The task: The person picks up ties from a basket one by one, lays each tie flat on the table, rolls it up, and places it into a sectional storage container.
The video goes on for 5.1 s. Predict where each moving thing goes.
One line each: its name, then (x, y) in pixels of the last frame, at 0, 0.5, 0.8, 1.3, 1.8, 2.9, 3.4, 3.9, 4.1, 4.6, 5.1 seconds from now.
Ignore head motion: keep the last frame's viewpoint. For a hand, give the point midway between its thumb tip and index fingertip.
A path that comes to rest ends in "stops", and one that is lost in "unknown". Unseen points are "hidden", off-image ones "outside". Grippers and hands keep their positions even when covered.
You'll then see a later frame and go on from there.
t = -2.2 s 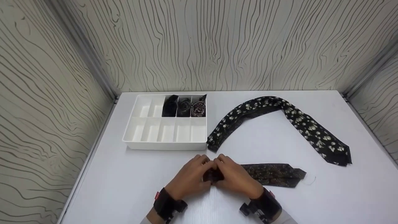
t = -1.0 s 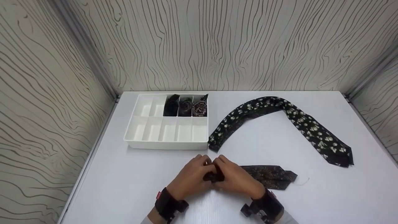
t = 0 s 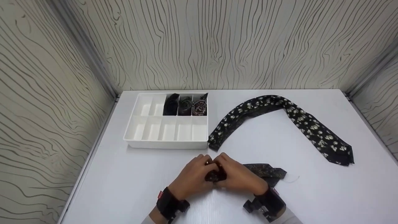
left hand: (222, 181) (221, 181) (220, 181) (221, 181) (219, 181) (222, 178) (222, 181) (225, 181) (224, 181) (225, 182) (226, 173)
right hand: (219, 180) (220, 181) (219, 180) (219, 182) (233, 180) (224, 177) (227, 177) stops

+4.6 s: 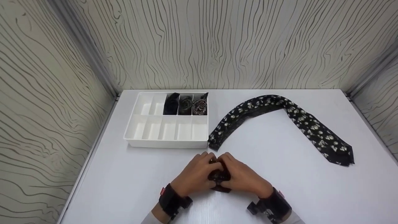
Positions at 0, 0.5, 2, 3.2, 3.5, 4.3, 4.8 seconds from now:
brown patterned tie: (220, 176) (220, 174) (215, 158) (179, 126) (171, 121) (168, 122) (168, 123)
left hand: (225, 181) (226, 172) (220, 164) (187, 128) (176, 123) (174, 127) (174, 130)
right hand: (224, 179) (226, 178) (222, 165) (212, 139) stops

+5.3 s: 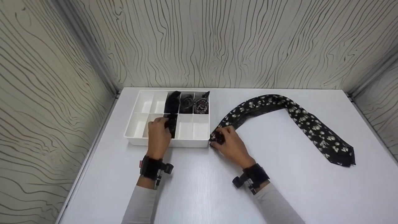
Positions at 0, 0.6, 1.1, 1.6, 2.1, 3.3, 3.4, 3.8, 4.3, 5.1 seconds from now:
black tie with white flowers: (285, 103) (286, 104) (279, 112) (266, 124) (252, 144) (251, 162) (252, 162) (253, 162) (255, 162) (258, 162)
left hand: (172, 129) (184, 136) (223, 162) (207, 182) (175, 177) (148, 158) (148, 159) (159, 156) (165, 157) (182, 157)
right hand: (219, 141) (226, 141) (227, 160) (257, 142) (293, 144) (324, 166) (312, 162) (270, 169) stops

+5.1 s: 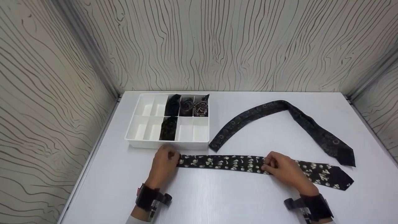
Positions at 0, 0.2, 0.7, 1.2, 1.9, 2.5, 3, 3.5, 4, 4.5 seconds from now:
black tie with white flowers: (256, 164) (256, 165) (259, 165) (276, 165) (272, 166) (273, 168) (270, 168) (269, 170) (266, 171) (263, 172)
left hand: (182, 159) (182, 160) (197, 165) (197, 168) (200, 170) (206, 172) (209, 174) (211, 175) (214, 177) (215, 178)
right hand: (268, 171) (268, 171) (268, 171) (244, 170) (204, 170) (207, 172) (210, 174) (213, 175) (215, 175) (217, 177)

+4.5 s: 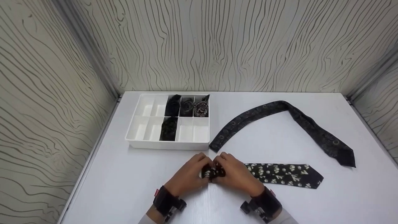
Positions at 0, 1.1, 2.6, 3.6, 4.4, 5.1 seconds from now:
black tie with white flowers: (263, 172) (259, 174) (257, 174) (222, 176) (223, 177) (226, 178)
left hand: (216, 179) (220, 180) (221, 181) (224, 182) (224, 184) (228, 183)
right hand: (217, 178) (221, 180) (224, 179) (223, 181) (227, 181) (231, 183)

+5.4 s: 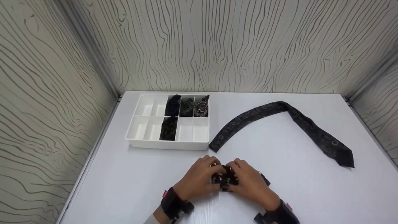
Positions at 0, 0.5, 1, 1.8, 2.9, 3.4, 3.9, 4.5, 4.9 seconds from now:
black tie with white flowers: (225, 178) (225, 178) (226, 179) (225, 182) (223, 171) (217, 162) (217, 164) (206, 150) (198, 133)
left hand: (228, 184) (231, 184) (229, 182) (231, 183) (230, 168) (224, 163) (225, 167) (212, 155) (204, 139)
right hand: (230, 183) (231, 182) (230, 180) (229, 182) (232, 176) (230, 167) (229, 169) (226, 153) (215, 144)

